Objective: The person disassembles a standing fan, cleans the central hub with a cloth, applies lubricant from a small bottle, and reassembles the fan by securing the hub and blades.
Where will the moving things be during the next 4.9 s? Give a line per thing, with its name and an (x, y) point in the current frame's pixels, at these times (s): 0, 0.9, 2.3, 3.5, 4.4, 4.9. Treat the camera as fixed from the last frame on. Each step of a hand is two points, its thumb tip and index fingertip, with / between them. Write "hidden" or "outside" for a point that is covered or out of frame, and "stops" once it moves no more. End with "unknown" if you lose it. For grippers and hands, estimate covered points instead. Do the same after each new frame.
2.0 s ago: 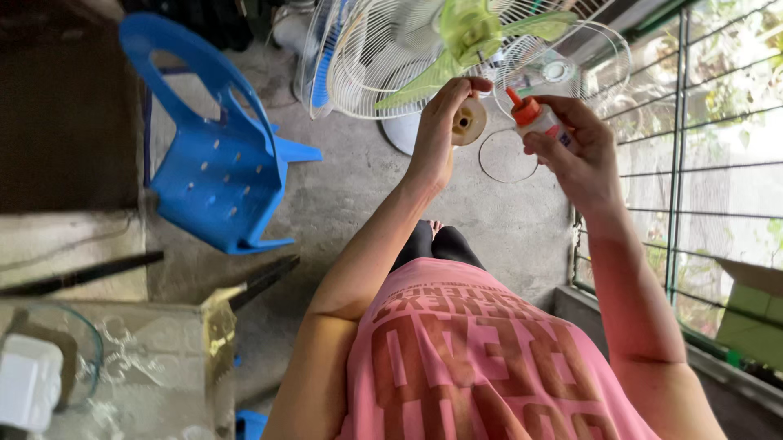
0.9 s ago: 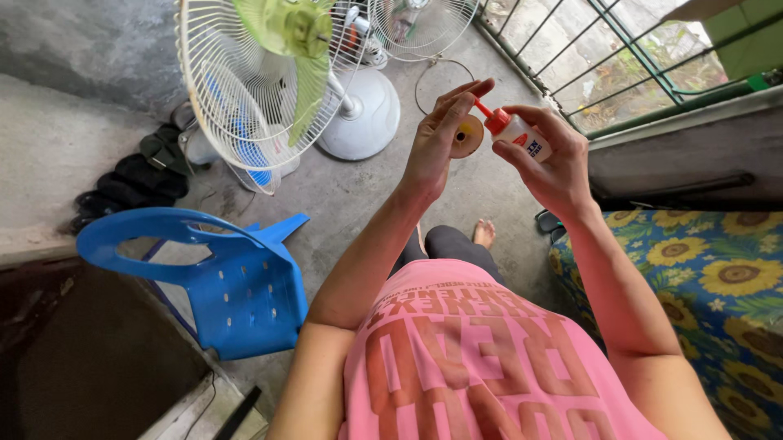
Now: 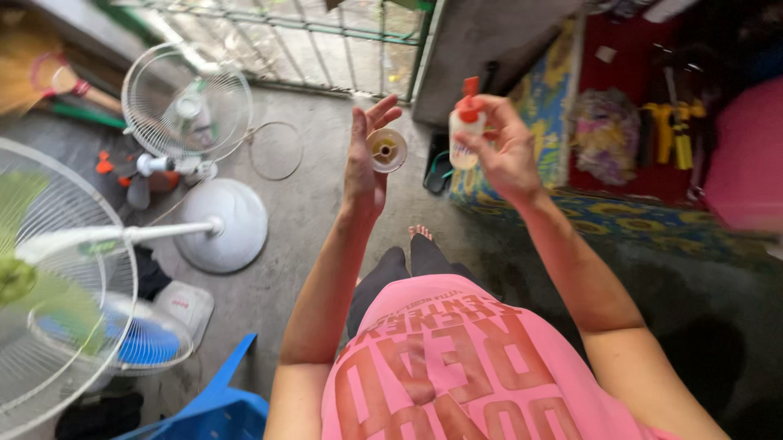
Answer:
round white fan hub cap: (385, 150) (488, 79) (154, 287) (325, 205) (454, 154) (408, 143)
small oil bottle with red nozzle: (466, 132) outside hidden hidden hidden hidden
dirty patterned cloth: (607, 134) (607, 134) hidden hidden (605, 109) (435, 135)
left hand: (353, 113)/(391, 100) (472, 58)/(485, 43) (78, 363)/(52, 358) (339, 217)/(310, 196) (449, 173)/(441, 145) (412, 158)/(400, 143)
right hand: (462, 133)/(467, 101) (663, 6)/outside (167, 278)/(151, 278) (357, 181)/(346, 172) (610, 116)/(620, 82) (477, 141)/(426, 125)

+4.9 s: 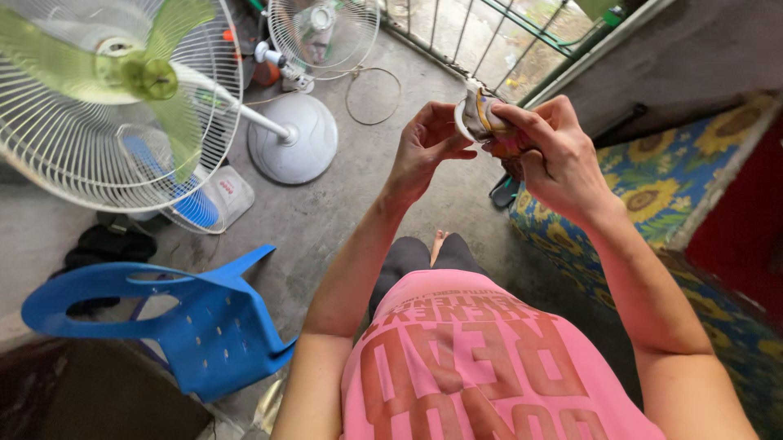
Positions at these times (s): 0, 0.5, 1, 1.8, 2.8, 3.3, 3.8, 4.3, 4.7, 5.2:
round white fan hub cap: (470, 120) (464, 113) (462, 111) (468, 108) (469, 111) (464, 109) (453, 105) (457, 117) stops
dirty patterned cloth: (499, 127) (524, 130) (507, 113) (501, 132) (504, 142) (508, 162) (546, 127) (489, 112) (473, 97) (465, 107)
left hand: (466, 136)/(463, 116) (457, 132)/(452, 107) (456, 129)/(454, 101) (459, 128)/(456, 99) (460, 128)/(460, 101) (456, 126)/(455, 97) (444, 125)/(441, 90) (441, 128)/(450, 101) (444, 133)/(456, 108) (437, 126)/(454, 103)
right hand: (537, 151)/(498, 108) (541, 137)/(519, 83) (531, 139)/(501, 102) (510, 136)/(490, 114) (514, 136)/(492, 109) (506, 147)/(490, 119) (545, 106)/(533, 79) (480, 101)/(476, 80) (459, 106)/(462, 90) (457, 99)/(451, 80)

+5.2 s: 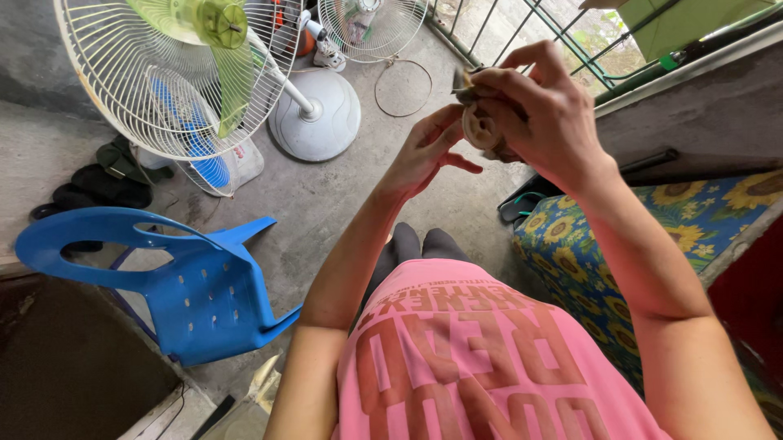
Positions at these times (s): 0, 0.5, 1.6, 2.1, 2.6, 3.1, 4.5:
round white fan hub cap: (481, 125) (457, 116) (455, 119) (451, 110) (451, 101) (445, 99) (461, 102)
dirty patterned cloth: (495, 112) (519, 116) (478, 94) (485, 129) (473, 125) (496, 121) (491, 152)
left hand: (461, 127)/(481, 107) (429, 111)/(460, 101) (439, 114)/(462, 101) (424, 97)/(458, 97) (432, 99)/(456, 91) (418, 93)/(446, 84) (436, 97)/(460, 84)
right hand: (489, 103)/(488, 83) (499, 94)/(500, 74) (479, 115)/(453, 98) (487, 143)/(462, 133) (470, 125)/(454, 109) (493, 130)/(469, 114) (478, 131)/(474, 119)

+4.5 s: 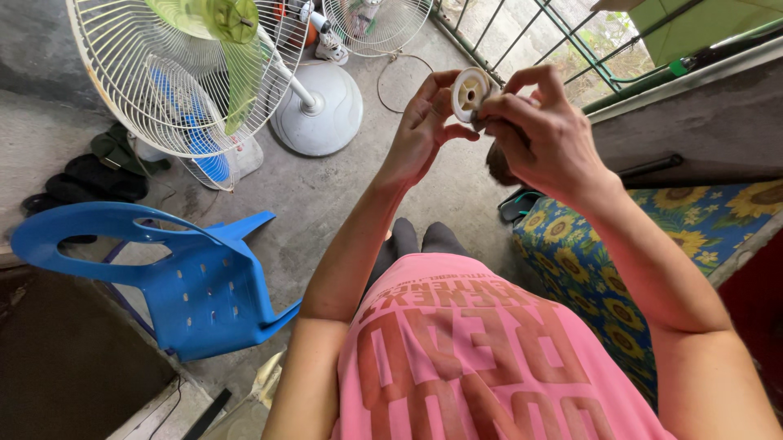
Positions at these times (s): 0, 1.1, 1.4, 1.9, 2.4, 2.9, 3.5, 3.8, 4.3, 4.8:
round white fan hub cap: (471, 95) (474, 96) (477, 96) (475, 103) (474, 100) (485, 83) (492, 76) (477, 69) (489, 74) (488, 77)
dirty patterned cloth: (502, 147) (526, 131) (514, 146) (508, 121) (527, 111) (510, 152) (507, 133) (523, 127) (508, 130) (527, 133)
left hand: (447, 90)/(470, 77) (450, 94)/(470, 79) (455, 100)/(472, 78) (453, 99)/(477, 85) (453, 97)/(474, 83) (477, 99)/(475, 51) (489, 100)/(490, 59) (479, 92)/(473, 46) (491, 97)/(488, 58) (488, 98)/(486, 66)
right hand: (489, 125)/(485, 112) (523, 97)/(513, 85) (503, 116)/(495, 104) (504, 96)/(496, 85) (524, 102)/(503, 88) (523, 117)/(522, 89) (520, 98)/(527, 81) (537, 94)/(543, 75) (522, 98)/(526, 78) (530, 98)/(529, 84)

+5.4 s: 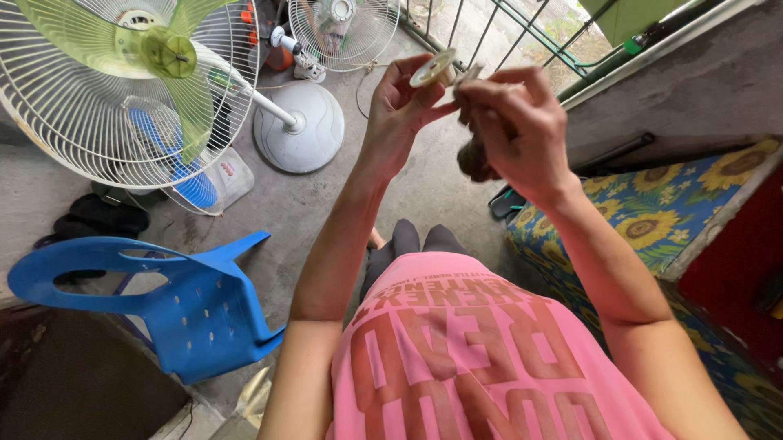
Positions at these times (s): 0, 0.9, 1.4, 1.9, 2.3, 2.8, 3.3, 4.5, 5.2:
round white fan hub cap: (433, 68) (367, 68) (245, 94) (106, 122) (47, 135) (11, 123) (6, 111) (16, 112) (18, 107)
dirty patterned cloth: (475, 137) (404, 118) (261, 154) (135, 180) (68, 202) (51, 174) (65, 147) (79, 160) (68, 144)
left hand: (437, 87)/(432, 57) (367, 90)/(363, 49) (248, 115)/(244, 72) (108, 140)/(101, 95) (59, 156)/(50, 111) (27, 144)/(2, 92) (7, 139)/outside outside/(11, 100) (2, 137)/(5, 95)
right hand: (482, 98)/(468, 83) (419, 77)/(401, 58) (246, 102)/(218, 90) (110, 135)/(63, 124) (32, 155)/outside (13, 138)/outside (35, 109)/outside (27, 123)/outside (22, 102)/outside

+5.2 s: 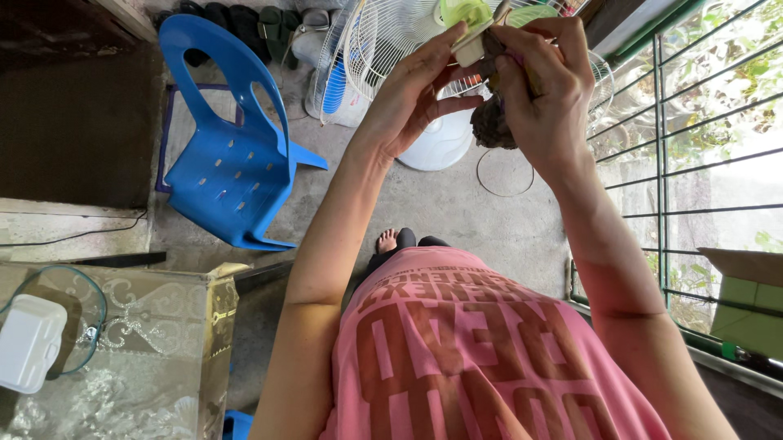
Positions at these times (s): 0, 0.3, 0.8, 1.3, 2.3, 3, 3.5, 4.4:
dirty patterned cloth: (493, 104) (480, 107) (478, 105) (485, 111) (489, 120) (481, 125) (490, 126) (489, 117)
left hand: (443, 49)/(468, 25) (448, 52)/(467, 30) (448, 49)/(468, 28) (452, 52)/(467, 36) (478, 72)/(471, 25) (481, 77)/(460, 26) (444, 49)/(459, 22) (450, 49)/(481, 35)
right hand: (508, 58)/(504, 36) (491, 60)/(485, 40) (491, 65)/(483, 46) (495, 65)/(490, 41) (512, 64)/(513, 44) (503, 80)/(506, 51) (497, 91)/(495, 62) (513, 66)/(509, 41)

